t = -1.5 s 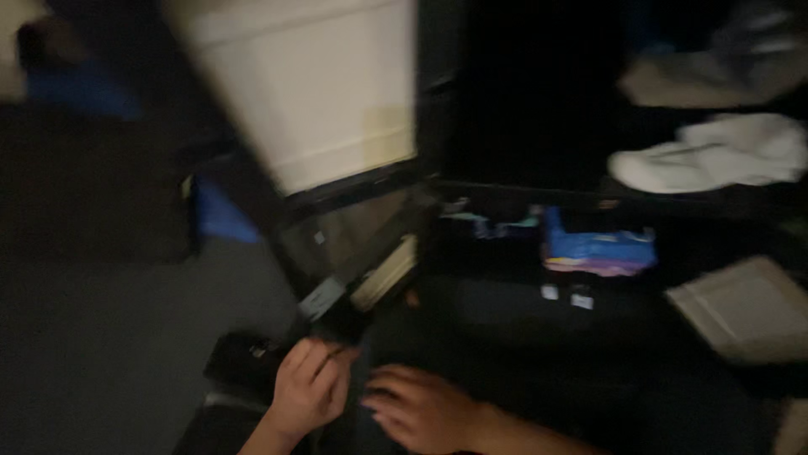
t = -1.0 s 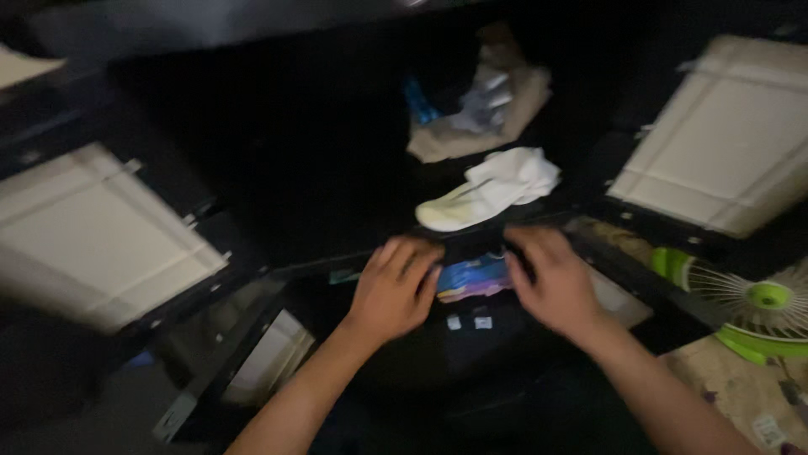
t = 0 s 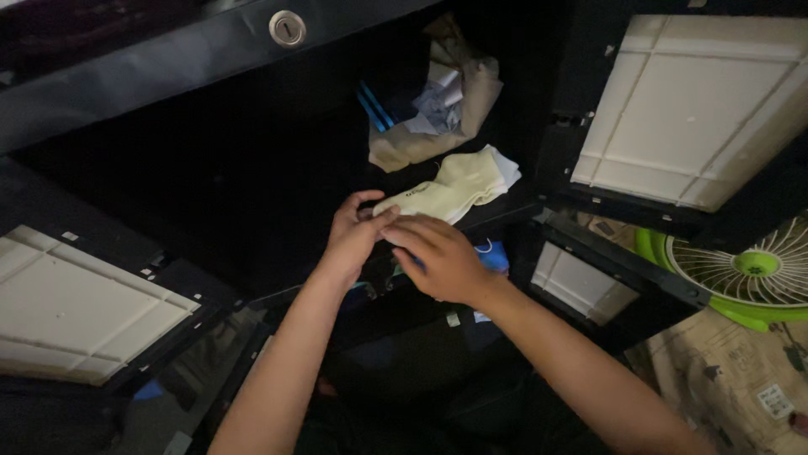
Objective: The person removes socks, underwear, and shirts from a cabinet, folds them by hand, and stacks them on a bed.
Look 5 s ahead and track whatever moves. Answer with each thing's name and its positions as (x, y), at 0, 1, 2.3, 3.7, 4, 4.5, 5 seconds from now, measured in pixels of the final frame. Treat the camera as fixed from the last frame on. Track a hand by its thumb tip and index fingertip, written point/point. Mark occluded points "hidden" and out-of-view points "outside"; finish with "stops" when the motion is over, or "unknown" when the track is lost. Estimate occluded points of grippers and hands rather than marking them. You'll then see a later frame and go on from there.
cream ankle socks: (442, 192) (402, 323) (396, 393) (357, 362) (365, 325) (377, 337) (390, 357)
white ankle socks: (504, 169) (504, 169) (455, 186) (441, 369) (406, 330) (408, 320) (384, 304)
left hand: (393, 204)/(379, 190) (413, 373)/(388, 338) (392, 385)/(392, 360) (337, 339)/(344, 319) (370, 342)/(365, 318) (372, 356)/(348, 322) (374, 347)/(367, 319)
right hand: (398, 253)/(387, 232) (407, 318)/(400, 303) (449, 194)/(467, 154) (410, 359)/(391, 308) (376, 349)/(369, 307) (390, 327)/(385, 290) (404, 332)/(419, 270)

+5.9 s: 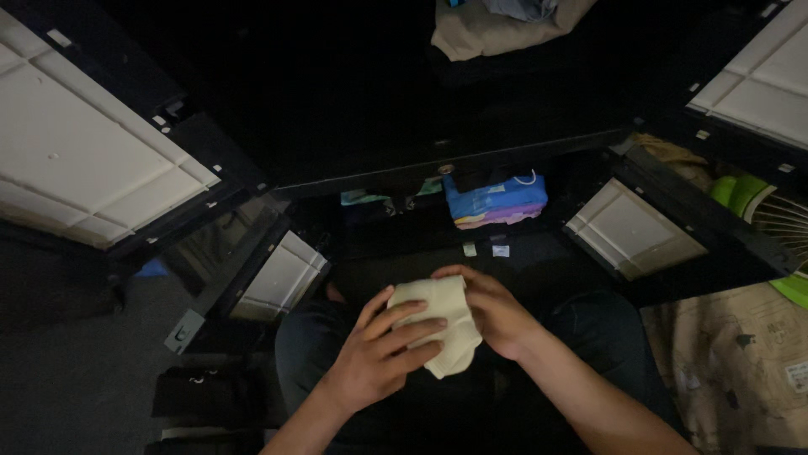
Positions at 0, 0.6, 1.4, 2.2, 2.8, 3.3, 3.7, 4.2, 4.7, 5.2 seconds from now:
cream ankle socks: (442, 322) (404, 328) (210, 446) (180, 449) (199, 436) (179, 439) (171, 442) (161, 443) outside (180, 452)
white ankle socks: (442, 322) (404, 328) (210, 446) (180, 449) (199, 436) (192, 445) (184, 449) (175, 447) outside (180, 452)
left hand: (419, 349)/(437, 347) (394, 326)/(389, 299) outside/(190, 429) (129, 446)/(136, 444) (153, 431)/(155, 432) (164, 454)/(157, 449) outside outside/(131, 452) outside outside
right hand: (453, 290)/(435, 276) (405, 324)/(407, 289) outside/(200, 401) outside/(205, 437) (227, 439)/(209, 393) (188, 426)/(193, 414) (180, 435)/(181, 420) (191, 399)/(186, 417) (194, 454)/(187, 428) (200, 425)/(213, 419)

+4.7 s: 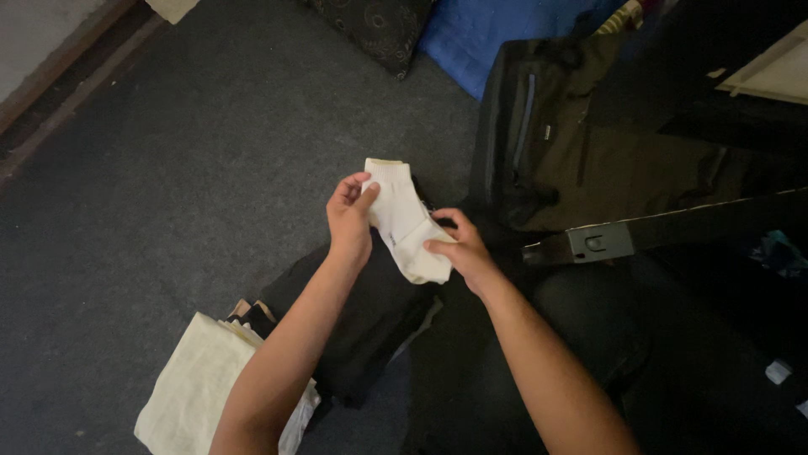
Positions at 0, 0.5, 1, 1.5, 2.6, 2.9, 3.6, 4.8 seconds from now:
cream ankle socks: (404, 221) (415, 229) (434, 233) (412, 222) (403, 205) (397, 214) (411, 230) (420, 214)
white ankle socks: (404, 221) (415, 229) (434, 233) (412, 222) (403, 217) (397, 214) (411, 230) (420, 214)
left hand: (375, 189)/(370, 180) (391, 195)/(374, 180) (439, 257)/(437, 220) (384, 193)/(390, 197) (378, 182)/(381, 184) (367, 170)/(367, 175) (389, 200)/(378, 184) (417, 204)/(422, 177)
right hand: (426, 244)/(431, 218) (437, 225)/(444, 227) (466, 203)/(444, 211) (435, 227)/(435, 207) (418, 242)/(425, 239) (427, 227)/(432, 227) (434, 243)/(444, 225) (421, 282)/(419, 235)

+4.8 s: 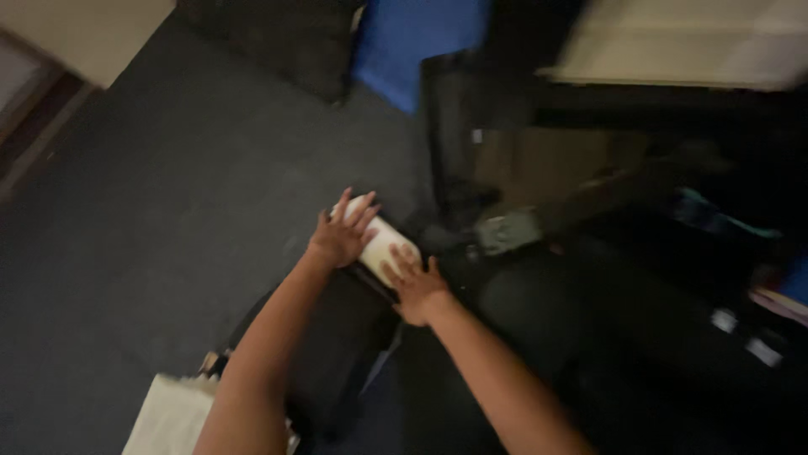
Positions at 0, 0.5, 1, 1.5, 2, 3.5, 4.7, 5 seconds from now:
cream ankle socks: (380, 243) (377, 226) hidden hidden hidden hidden hidden hidden
white ankle socks: (380, 243) (377, 226) hidden hidden hidden hidden hidden hidden
left hand: (376, 233)/(377, 207) (426, 243)/(413, 216) outside unknown
right hand: (393, 307)/(382, 262) (584, 355)/(571, 310) unknown

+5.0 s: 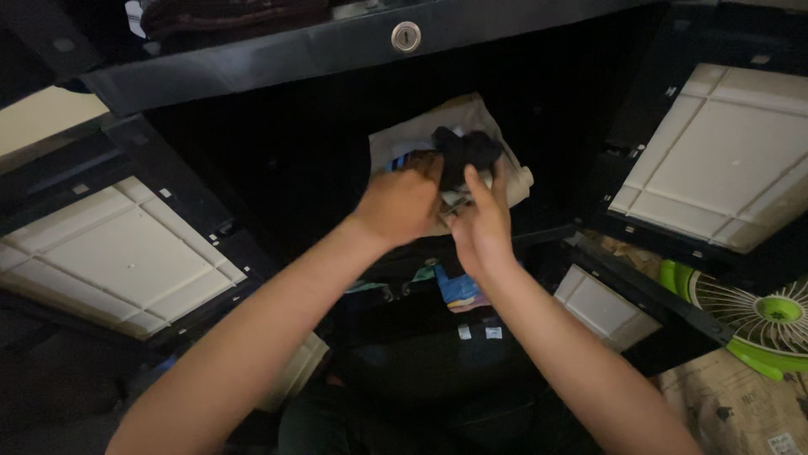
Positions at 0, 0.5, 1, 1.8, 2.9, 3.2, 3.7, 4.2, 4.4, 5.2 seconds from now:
dark underwear with blue striped waistband: (454, 157) (466, 216) (595, 438) outside (492, 407) (451, 394) (430, 391) (427, 374) (427, 382) (425, 371)
gray underwear bundle: (453, 202) (499, 249) (544, 398) outside (453, 382) (445, 384) (428, 386) (407, 389) stops
left hand: (440, 203)/(434, 157) (453, 200)/(428, 153) (534, 384)/(528, 372) outside (436, 401)/(431, 362) (430, 395)/(433, 360) (397, 370)/(403, 342) (352, 375)/(355, 351) (354, 375)/(359, 353) (350, 358)/(348, 342)
right hand: (471, 171)/(485, 148) (485, 201)/(507, 171) (634, 419)/(612, 366) outside (515, 368)/(515, 363) (462, 363)/(456, 338) (448, 391)/(453, 344) (496, 356)/(485, 338) (488, 364)/(482, 347) (484, 356)/(482, 345)

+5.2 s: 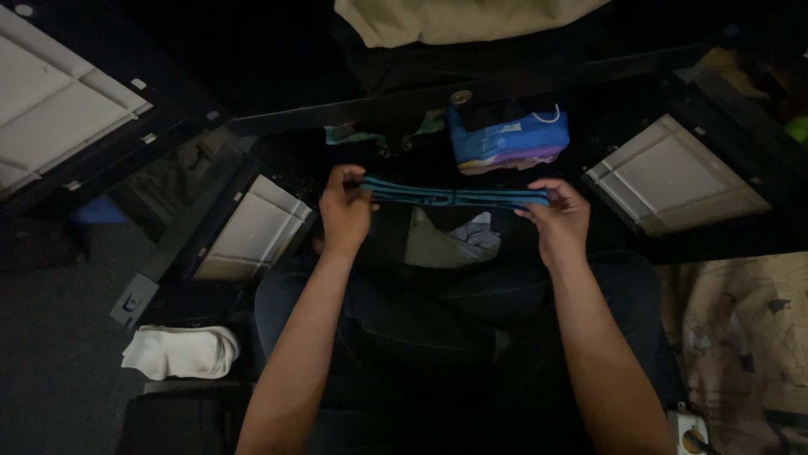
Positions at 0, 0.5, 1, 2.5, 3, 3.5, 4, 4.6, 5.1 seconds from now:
dark underwear with blue striped waistband: (452, 206) (455, 204) (451, 198) (455, 230) (482, 236) (476, 210) (449, 193) (422, 227) (438, 248)
left hand: (365, 188)/(363, 170) (388, 194)/(379, 167) (371, 173)/(368, 169) (443, 221)/(441, 200) (446, 219)/(438, 197) (462, 199)/(459, 188) (430, 177)/(442, 162) (428, 203)/(429, 186) (421, 247)/(433, 207)
right hand: (530, 197)/(531, 185) (545, 190)/(536, 177) (524, 193)/(526, 184) (462, 232)/(467, 213) (510, 214)/(515, 201) (494, 210)/(514, 165) (484, 210)/(484, 180) (450, 277)/(437, 249) (460, 274)/(444, 235)

